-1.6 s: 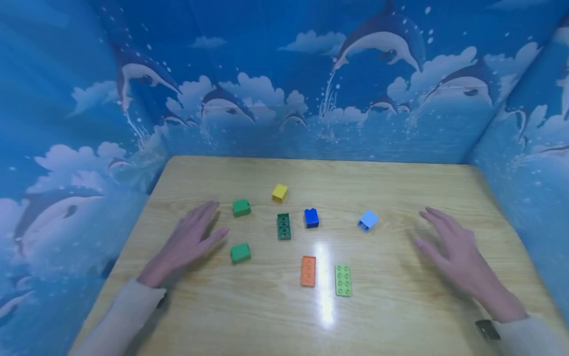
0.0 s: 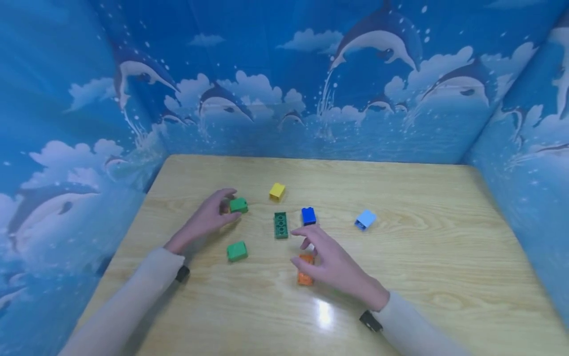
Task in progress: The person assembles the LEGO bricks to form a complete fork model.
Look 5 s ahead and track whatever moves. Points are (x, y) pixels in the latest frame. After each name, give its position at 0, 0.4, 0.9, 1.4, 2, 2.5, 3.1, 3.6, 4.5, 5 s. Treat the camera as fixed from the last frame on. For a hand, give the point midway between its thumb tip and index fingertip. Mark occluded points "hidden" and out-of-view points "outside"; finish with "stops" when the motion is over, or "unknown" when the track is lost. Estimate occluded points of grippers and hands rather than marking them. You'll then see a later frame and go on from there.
green square brick: (238, 206) (238, 206) (239, 207) (238, 212) (234, 217) (231, 216) (231, 220) stops
green square brick: (236, 251) (236, 251) (236, 251) (232, 257) (236, 248) (236, 224) (235, 210) (230, 212) stops
left hand: (237, 201) (240, 203) (241, 207) (239, 211) (232, 217) (229, 217) (230, 216) (229, 216) (230, 217) (220, 227)
right hand: (291, 246) (251, 249) (228, 254) (229, 260) (229, 249) (234, 226) (234, 210) (229, 210) (226, 209) (241, 202)

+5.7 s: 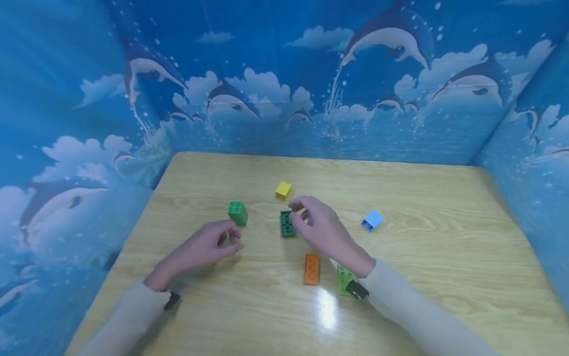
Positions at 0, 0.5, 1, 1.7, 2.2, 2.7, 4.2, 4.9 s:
left hand: (240, 246) (275, 258) (300, 270) (314, 273) (321, 277) (317, 262) (310, 270) (310, 270)
right hand: (289, 212) (325, 239) (351, 268) (345, 278) (350, 285) (355, 284) (351, 275) (351, 275)

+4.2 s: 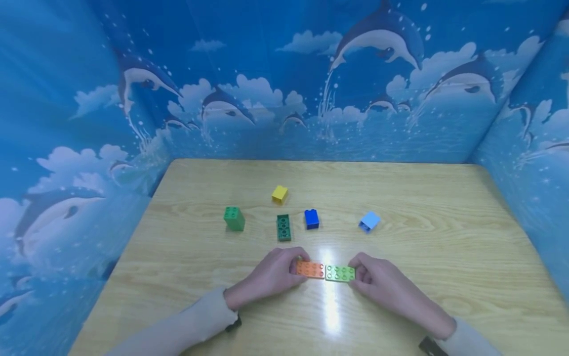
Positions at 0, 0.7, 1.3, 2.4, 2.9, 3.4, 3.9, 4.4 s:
light blue square brick: (369, 222) (369, 222) (369, 222) (365, 225) (361, 237) (356, 257) (351, 269) (350, 269)
right hand: (348, 278) (348, 277) (377, 223) (369, 221) (364, 234) (355, 257) (351, 272) (349, 272)

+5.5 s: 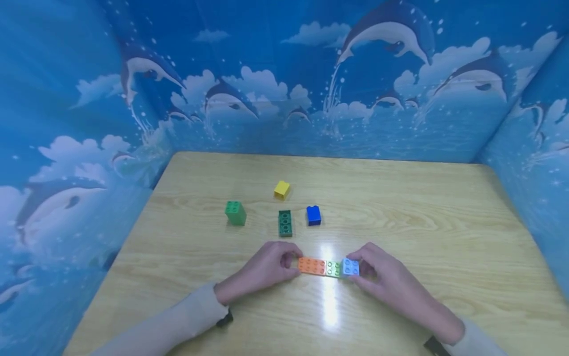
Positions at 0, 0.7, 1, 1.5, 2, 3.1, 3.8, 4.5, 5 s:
dark blue square brick: (313, 216) (313, 216) (313, 216) (313, 216) (313, 216) (316, 220) (320, 223) (325, 244) (330, 256)
right hand: (347, 271) (343, 264) (350, 242) (336, 221) (318, 210) (313, 216) (320, 216) (325, 243) (328, 258)

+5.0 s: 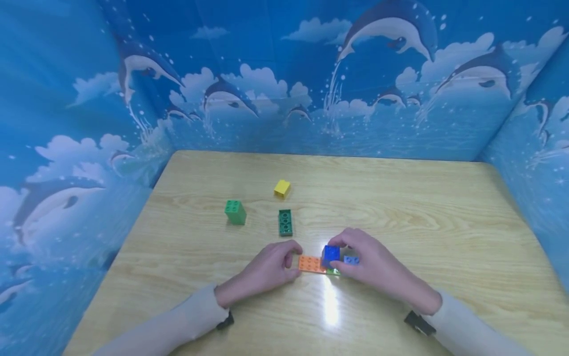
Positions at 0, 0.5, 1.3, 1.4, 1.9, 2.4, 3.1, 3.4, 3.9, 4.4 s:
light green flat plate: (335, 272) (335, 272) hidden hidden hidden (341, 262) (343, 260) (343, 260) (345, 256) (346, 256)
left hand: (301, 264) (301, 265) (302, 265) (302, 265) (302, 266) (303, 264) (283, 207) (284, 193) (285, 187) (285, 188)

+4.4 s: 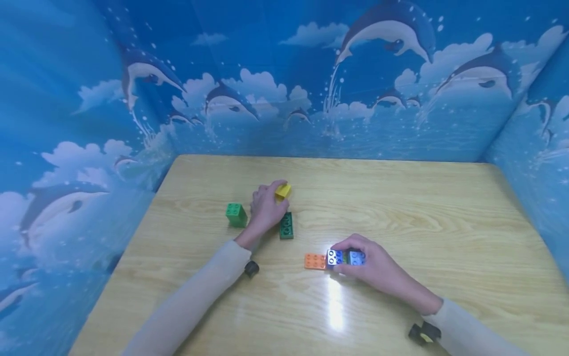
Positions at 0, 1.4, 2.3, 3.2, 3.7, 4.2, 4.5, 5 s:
yellow square brick: (283, 192) (288, 197) (298, 219) (310, 255) (312, 257) stops
left hand: (286, 191) (285, 192) (299, 219) (312, 256) (314, 257) stops

